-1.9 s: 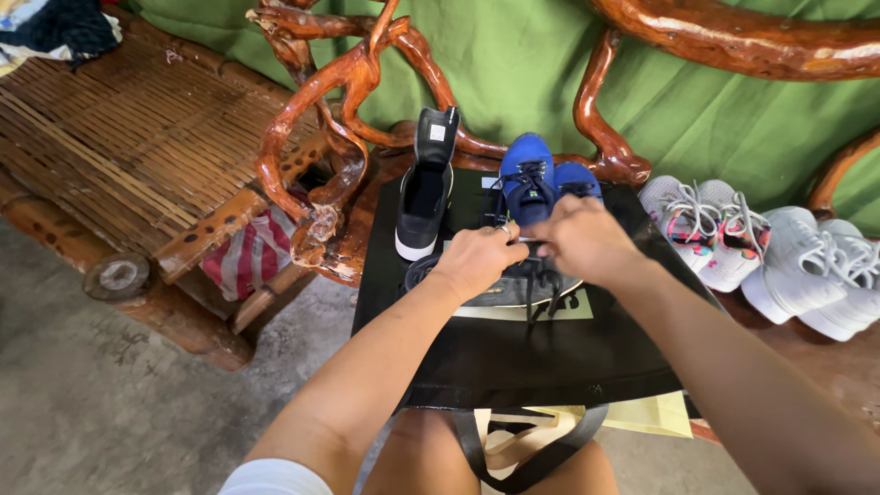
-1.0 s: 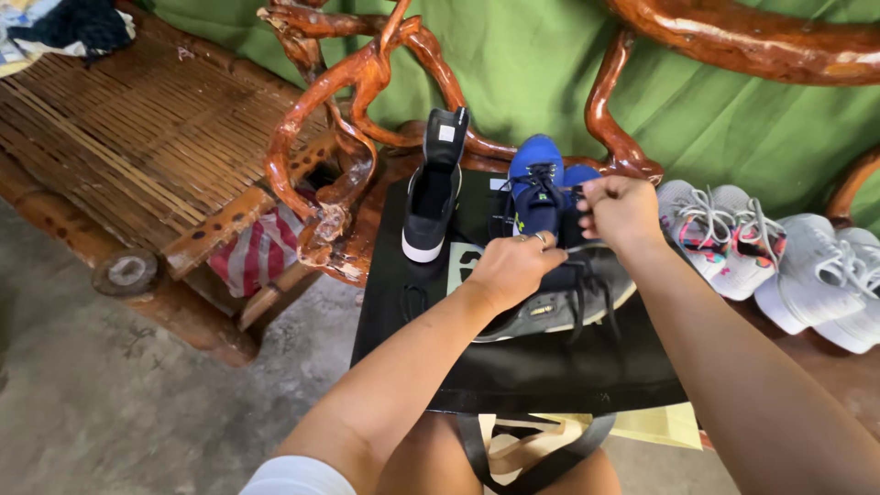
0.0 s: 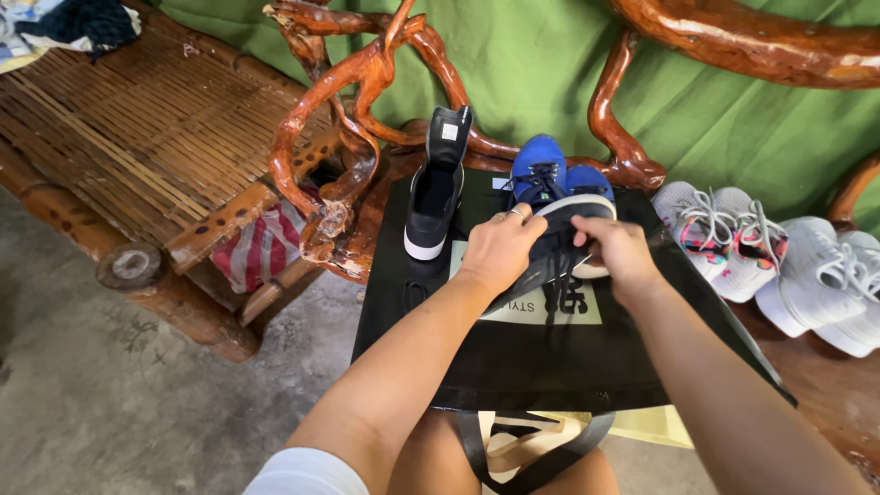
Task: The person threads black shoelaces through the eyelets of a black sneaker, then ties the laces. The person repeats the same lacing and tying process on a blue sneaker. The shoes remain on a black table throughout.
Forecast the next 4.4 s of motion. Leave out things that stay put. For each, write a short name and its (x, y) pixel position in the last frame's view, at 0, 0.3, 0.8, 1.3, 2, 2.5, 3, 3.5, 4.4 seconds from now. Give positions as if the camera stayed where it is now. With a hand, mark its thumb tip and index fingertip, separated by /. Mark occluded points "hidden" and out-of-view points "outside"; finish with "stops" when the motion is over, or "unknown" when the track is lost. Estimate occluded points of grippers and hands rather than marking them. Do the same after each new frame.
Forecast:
black sneaker with white sole: (539, 258) (543, 255) (532, 265) (543, 253) (546, 280) (539, 256) (534, 261) (532, 269) (534, 260)
black shoelace: (562, 268) (562, 261) (581, 260) (572, 259) (594, 240) (567, 256) (560, 258) (558, 260) (567, 252)
left hand: (524, 242)/(538, 229) (546, 247)/(534, 235) (564, 286)/(555, 265) (560, 276)/(551, 256) (568, 299)/(560, 283) (561, 274)/(549, 256) (557, 272)/(548, 261) (561, 279)/(549, 269) (543, 276)/(537, 260)
right hand: (580, 221)/(583, 238) (576, 214)/(577, 232) (599, 215)/(593, 221) (573, 273)/(589, 284) (592, 152)/(583, 134) (581, 260)/(601, 265) (571, 247)/(586, 251) (564, 258)/(586, 264) (589, 247)/(578, 241)

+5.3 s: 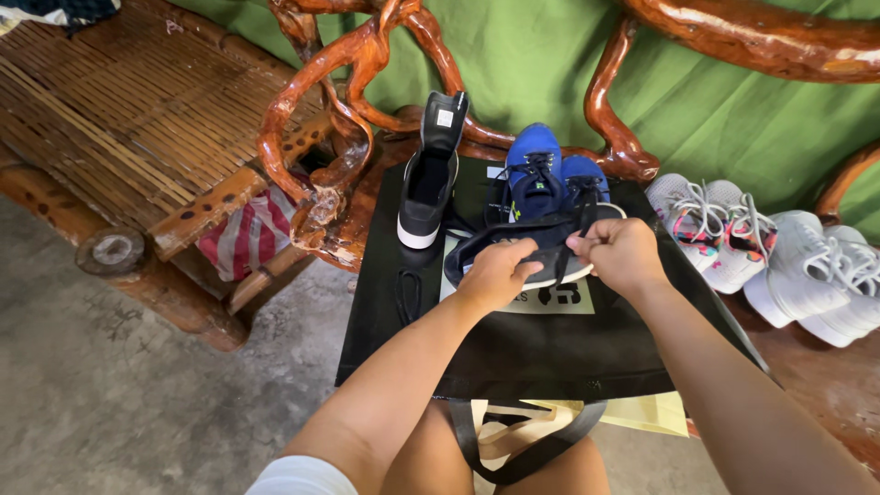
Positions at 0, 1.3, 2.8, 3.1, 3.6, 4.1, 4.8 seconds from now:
black shoelace: (572, 239) (575, 228) (588, 212) (574, 213) (576, 225) (580, 240) (586, 240)
left hand: (538, 265)/(534, 251) (534, 263)/(528, 247) (532, 256)/(524, 241) (533, 253)/(525, 241) (554, 263)/(546, 250) (562, 264)/(565, 248) (561, 241)/(559, 241)
right hand: (570, 241)/(585, 255) (623, 198)/(618, 205) (617, 193)/(614, 196) (588, 203)/(593, 213) (563, 242)/(570, 262) (580, 258)/(582, 276) (574, 272)/(564, 286)

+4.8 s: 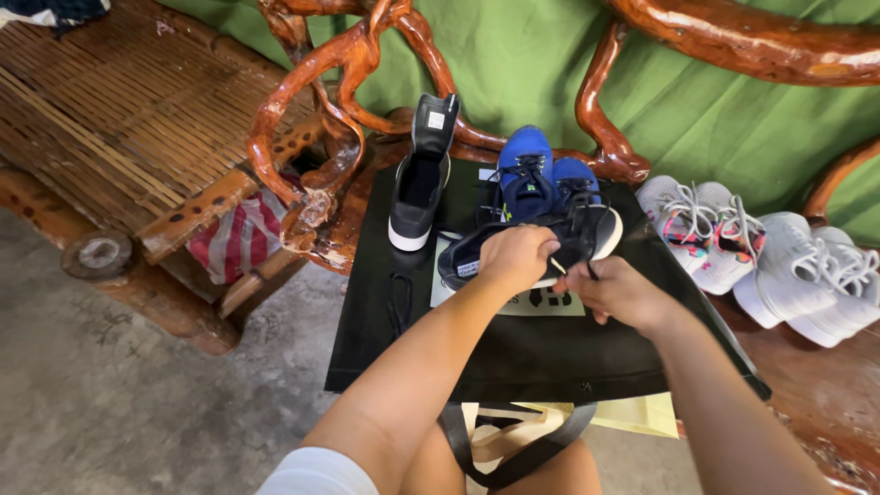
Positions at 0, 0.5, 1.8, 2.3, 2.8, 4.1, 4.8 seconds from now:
black sneaker with white sole: (533, 250) (546, 290) stops
black shoelace: (580, 241) (597, 264) (567, 259) (587, 275) (581, 251) (600, 271) (594, 281)
left hand: (555, 242)/(554, 242) (567, 294)/(561, 299) (562, 278)/(571, 270) (571, 247)/(564, 249) (572, 258)/(574, 253) (574, 269)/(582, 269) (577, 272)/(581, 275)
right hand: (569, 273)/(559, 287) (615, 188)/(614, 165) (577, 204)/(559, 201) (591, 263)/(600, 269) (633, 229)/(603, 225) (660, 245)/(649, 242) (616, 277)/(607, 272)

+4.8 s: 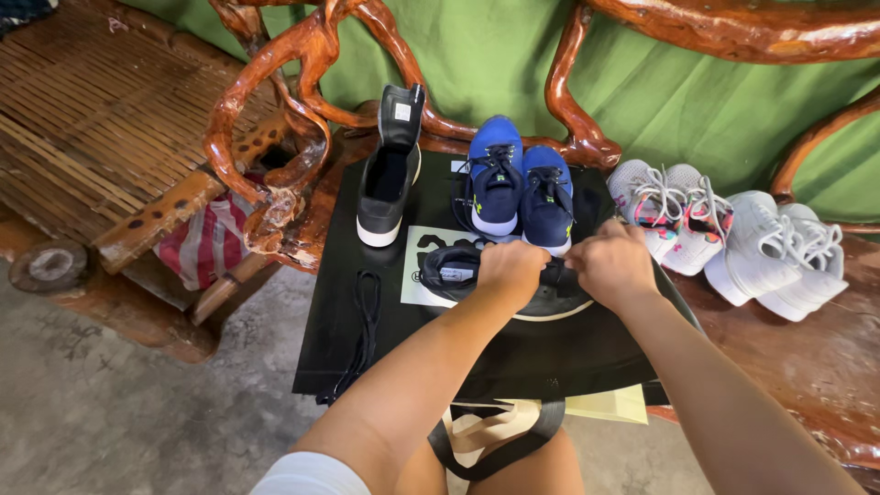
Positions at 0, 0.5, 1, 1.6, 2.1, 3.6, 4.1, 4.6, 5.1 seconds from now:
black shoelace: (558, 272) (622, 236) (557, 272) (643, 247) (558, 275) (570, 260) (566, 271) stops
right hand: (580, 267)/(571, 262) (702, 218)/(704, 218) (581, 263)/(573, 263) (721, 240)/(721, 232) (574, 280)/(562, 255) (568, 249)/(561, 258) (564, 265)/(567, 275) (565, 269)/(564, 272) (570, 263)/(566, 266)

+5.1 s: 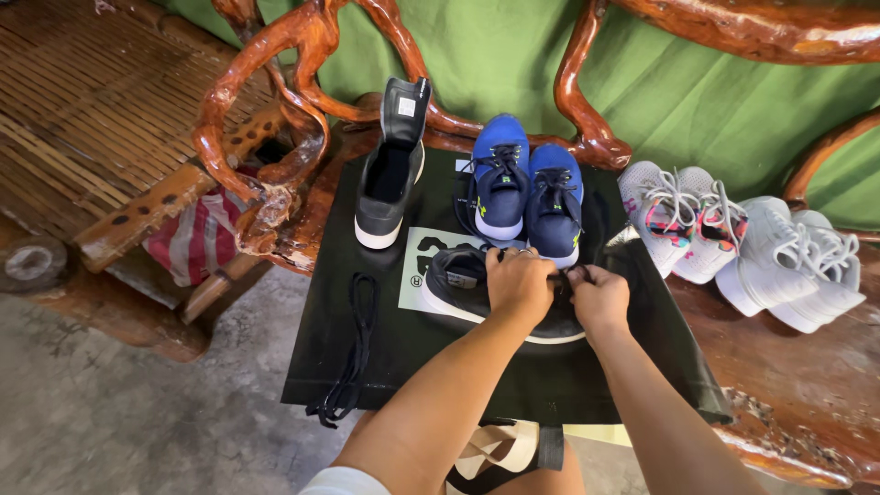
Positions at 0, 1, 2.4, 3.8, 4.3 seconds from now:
black shoelace: (564, 283) (562, 281) (562, 284) (614, 239) (612, 234)
left hand: (550, 280)/(550, 275) (550, 286)/(552, 283) (544, 337)/(537, 299) (568, 303)/(563, 288) (565, 307)/(545, 288)
right hand: (571, 270)/(567, 274) (585, 258)/(584, 267) (551, 296)/(575, 310) (687, 120)/(667, 133) (677, 141)/(659, 155)

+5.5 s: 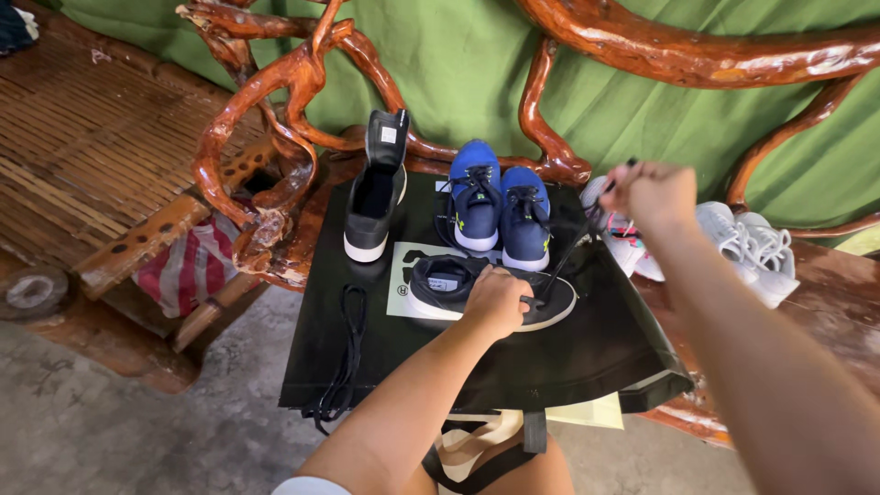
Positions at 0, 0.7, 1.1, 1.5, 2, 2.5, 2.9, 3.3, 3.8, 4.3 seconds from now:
black shoelace: (577, 241) (585, 192) (548, 262) (544, 267) (546, 266) (541, 266) (548, 267) (546, 273) (542, 276) (545, 262)
left hand: (524, 307)/(528, 299) (553, 291)/(546, 290) (541, 280)/(535, 283) (524, 318)/(529, 303) (534, 316)/(532, 303) (533, 314)/(528, 304) (533, 308)/(532, 306) (540, 322)/(530, 302) (539, 318)/(529, 300) (515, 315)/(532, 308)
right hand: (623, 179)/(621, 188) (634, 104)/(626, 118) (536, 297)/(544, 305) (552, 273)/(547, 286) (546, 270)/(542, 282) (540, 303)/(538, 305) (548, 291)/(548, 303) (536, 298)/(540, 307) (539, 296)/(534, 299) (545, 274)/(546, 278)

